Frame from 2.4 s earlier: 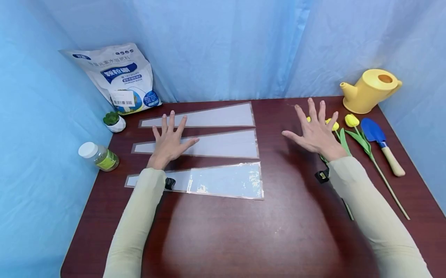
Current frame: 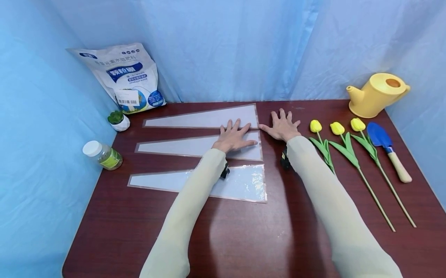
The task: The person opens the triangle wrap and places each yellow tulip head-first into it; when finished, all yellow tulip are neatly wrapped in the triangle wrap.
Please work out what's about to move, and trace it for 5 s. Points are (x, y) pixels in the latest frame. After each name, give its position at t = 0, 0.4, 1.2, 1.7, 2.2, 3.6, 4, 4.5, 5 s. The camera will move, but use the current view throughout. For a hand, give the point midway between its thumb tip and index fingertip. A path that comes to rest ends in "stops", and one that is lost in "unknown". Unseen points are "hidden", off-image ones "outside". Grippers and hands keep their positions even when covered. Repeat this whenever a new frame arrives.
right hand: (270, 118) (270, 119) (262, 118) (258, 110) (259, 107) (248, 112) (250, 111) (259, 118) (264, 121)

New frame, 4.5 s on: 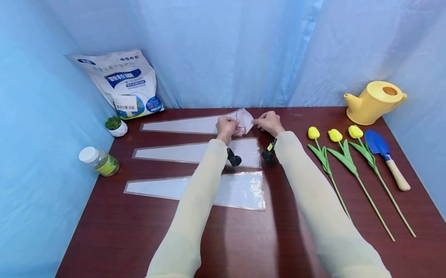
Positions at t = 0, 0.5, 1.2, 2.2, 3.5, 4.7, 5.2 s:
right hand: (258, 123) (262, 127) (264, 120) (320, 145) (386, 179) (387, 182) (387, 177)

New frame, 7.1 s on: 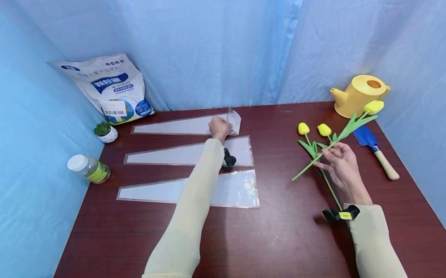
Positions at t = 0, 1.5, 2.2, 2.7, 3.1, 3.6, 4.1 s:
yellow tulip: (337, 141) (296, 107) (285, 102) (280, 103) (276, 103) (269, 106) (265, 108)
left hand: (234, 125) (234, 125) (235, 123) (238, 118) (240, 116) stops
right hand: (329, 147) (286, 111) (275, 105) (272, 106) (274, 103) (267, 104) (276, 102)

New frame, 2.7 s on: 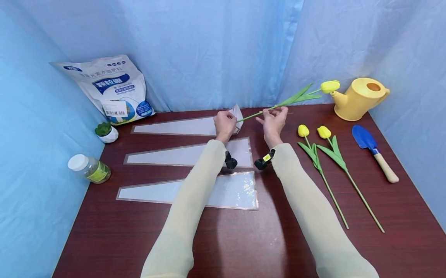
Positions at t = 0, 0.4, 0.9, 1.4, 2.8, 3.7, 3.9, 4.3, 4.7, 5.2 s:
clear triangular flower sleeve: (194, 127) (196, 126) (199, 125) (199, 125) (201, 125) (203, 126) (203, 126) (205, 125) stops
yellow tulip: (280, 105) (276, 105) (269, 107) (265, 110) (251, 116) (249, 117) (247, 116) (240, 120) (238, 120) (237, 121)
left hand: (238, 119) (240, 118) (243, 116) (242, 116) (247, 114) (250, 113) (250, 113) (254, 112) (255, 112) (237, 118)
right hand: (272, 107) (274, 105) (268, 106) (276, 104) (271, 110) (268, 112) (266, 113) (262, 114) stops

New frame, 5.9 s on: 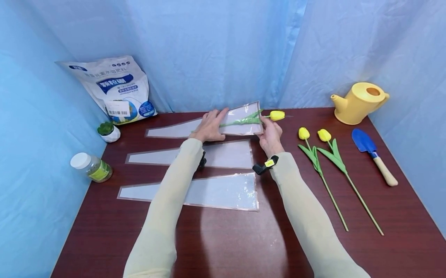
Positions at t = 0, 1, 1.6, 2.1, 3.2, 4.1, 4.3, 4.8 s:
yellow tulip: (238, 123) (236, 125) (229, 127) (227, 127) (221, 127) stops
right hand: (265, 117) (280, 113) (272, 112) (268, 115) (267, 114) (262, 117) (261, 120) (265, 116)

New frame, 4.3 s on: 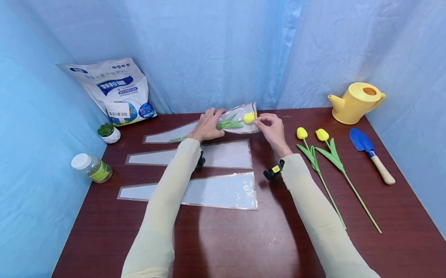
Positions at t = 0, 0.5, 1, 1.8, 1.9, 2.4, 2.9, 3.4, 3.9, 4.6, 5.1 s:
clear triangular flower sleeve: (205, 129) (205, 128) (205, 128) (205, 127) (205, 127) (203, 127) (196, 128) stops
yellow tulip: (216, 127) (217, 127) (218, 128) (214, 127) (213, 128) (207, 128) (198, 129) stops
left hand: (228, 121) (226, 121) (227, 121) (228, 120) (228, 120) (226, 121) (218, 121) stops
right hand: (259, 121) (263, 116) (262, 125) (263, 115) (262, 115) (254, 119) (249, 127) (248, 130) (250, 128) (259, 139) (257, 151)

